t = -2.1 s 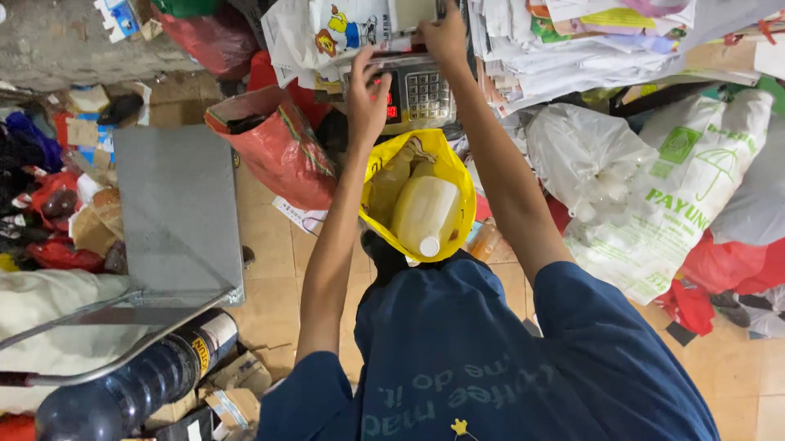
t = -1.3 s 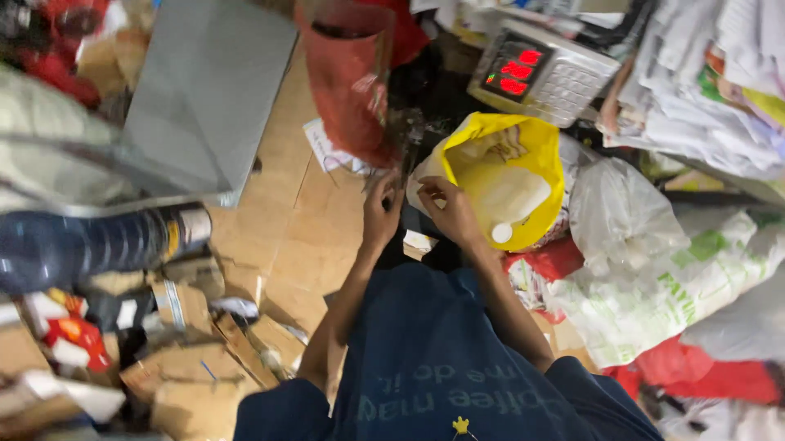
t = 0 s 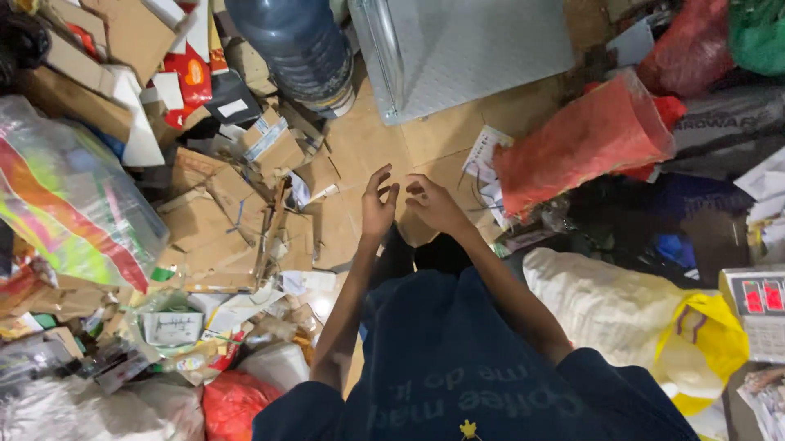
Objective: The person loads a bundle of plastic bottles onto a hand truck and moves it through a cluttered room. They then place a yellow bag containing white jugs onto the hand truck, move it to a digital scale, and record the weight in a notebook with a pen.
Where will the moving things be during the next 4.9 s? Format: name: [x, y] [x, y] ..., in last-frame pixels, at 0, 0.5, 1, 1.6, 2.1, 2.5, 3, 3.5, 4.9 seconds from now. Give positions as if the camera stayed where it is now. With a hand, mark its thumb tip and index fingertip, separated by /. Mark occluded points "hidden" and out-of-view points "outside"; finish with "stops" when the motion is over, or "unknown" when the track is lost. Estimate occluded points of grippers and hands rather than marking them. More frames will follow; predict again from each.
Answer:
grey platform hand truck: [460, 55] [441, 28] [455, 36] [472, 72] [454, 106] [440, 134] [397, 180] [387, 206] [363, 192]
yellow and white sack of plastic jugs: [656, 325] [656, 325] [656, 325] [656, 325] [656, 325] [656, 325] [656, 325] [656, 325] [627, 325]
left hand: [397, 186]/[390, 167] [370, 88]/[364, 69] [365, 21]/outside [411, 71]/[416, 62] [383, 132]/[387, 125] [364, 187]/[369, 171] [332, 254]/[287, 244] [324, 283]/[296, 272] [575, 290]/[582, 271]
right hand: [406, 202]/[407, 177] [367, 77]/[387, 40] [401, 91]/[407, 76] [478, 147]/[482, 147] [457, 195]/[459, 186] [428, 236]/[434, 225] [377, 298]/[379, 288] [403, 325]/[396, 312] [671, 353]/[684, 354]

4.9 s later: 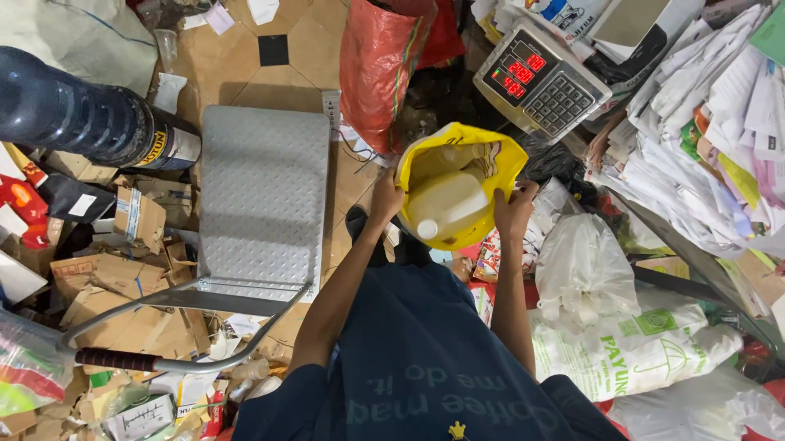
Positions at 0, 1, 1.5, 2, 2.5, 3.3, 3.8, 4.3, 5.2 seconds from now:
grey platform hand truck: [263, 214] [263, 214] [263, 214] [263, 214] [263, 214] [263, 195] [268, 197] [266, 185] [267, 216]
yellow and white sack of plastic jugs: [456, 186] [449, 193] [389, 207] [291, 220] [199, 260] [233, 280] [229, 278] [223, 263] [272, 305]
left hand: [400, 182]/[396, 163] [394, 178]/[393, 187] [324, 214]/[333, 218] [217, 248]/[241, 251] [137, 299]/[149, 305] [185, 355]/[175, 375] [187, 355]/[191, 371] [192, 347]/[199, 358] [275, 377]/[282, 384]
right hand: [499, 186]/[514, 180] [499, 184]/[492, 196] [432, 179]/[432, 193] [301, 182]/[311, 191] [204, 237]/[220, 237] [242, 266]/[250, 256] [244, 265]/[246, 253] [266, 273]/[257, 267] [263, 296]/[255, 301]

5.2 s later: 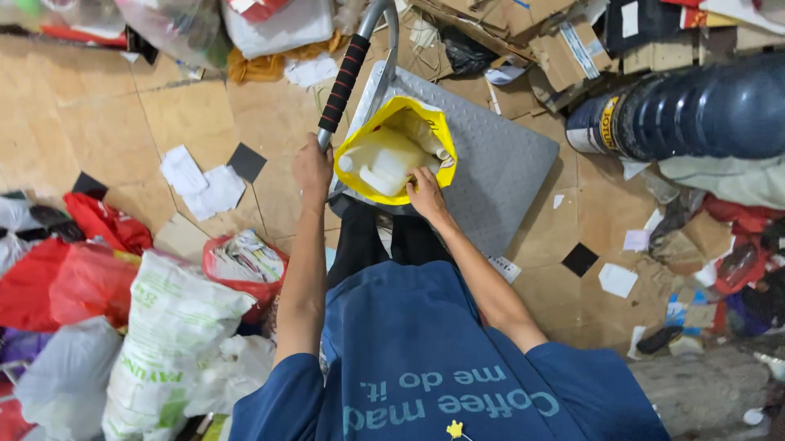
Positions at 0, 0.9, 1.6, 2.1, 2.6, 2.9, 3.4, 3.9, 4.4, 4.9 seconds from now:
grey platform hand truck: [466, 159] [472, 182] [463, 191] [472, 177] [477, 172] [458, 166] [417, 167] [383, 166] [350, 147] [304, 155]
yellow and white sack of plastic jugs: [392, 149] [400, 215] stops
left hand: [328, 143]/[316, 144] [333, 181]/[325, 167] [321, 160]/[346, 154] [317, 170]/[331, 165] [320, 164]/[329, 152] [287, 161]/[295, 151] [220, 149]/[235, 140] [161, 120]/[177, 113] [106, 119]/[125, 108] [21, 126]/[38, 117]
right hand: [408, 183]/[409, 174] [328, 160]/[350, 142] [318, 226]/[342, 213] [324, 257]/[332, 264] [313, 250]/[323, 252] [285, 248]/[297, 248] [222, 240]/[238, 240] [155, 210]/[174, 214] [109, 211]/[129, 212] [42, 216]/[64, 217]

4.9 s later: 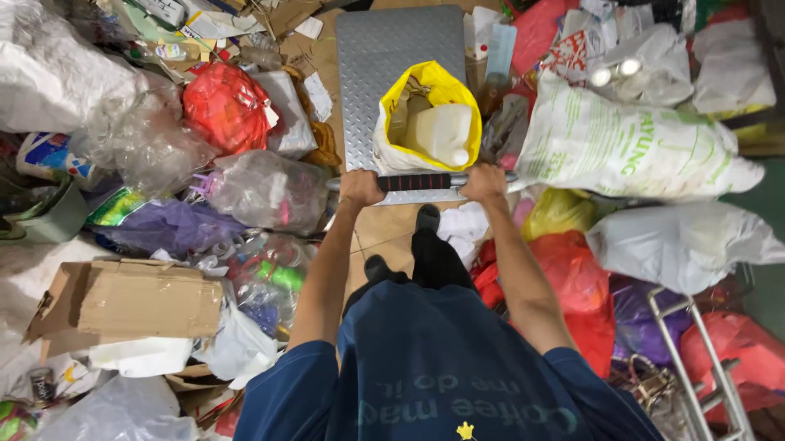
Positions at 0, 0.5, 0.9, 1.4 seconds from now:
grey platform hand truck: [386, 80] [374, 151] [374, 217] [375, 298]
left hand: [384, 188]/[375, 183] [364, 256]/[357, 247] [361, 309]/[354, 296] [374, 381]/[367, 370]
right hand: [465, 188]/[465, 176] [451, 261]/[455, 251] [445, 312]/[446, 300] [460, 374]/[461, 363]

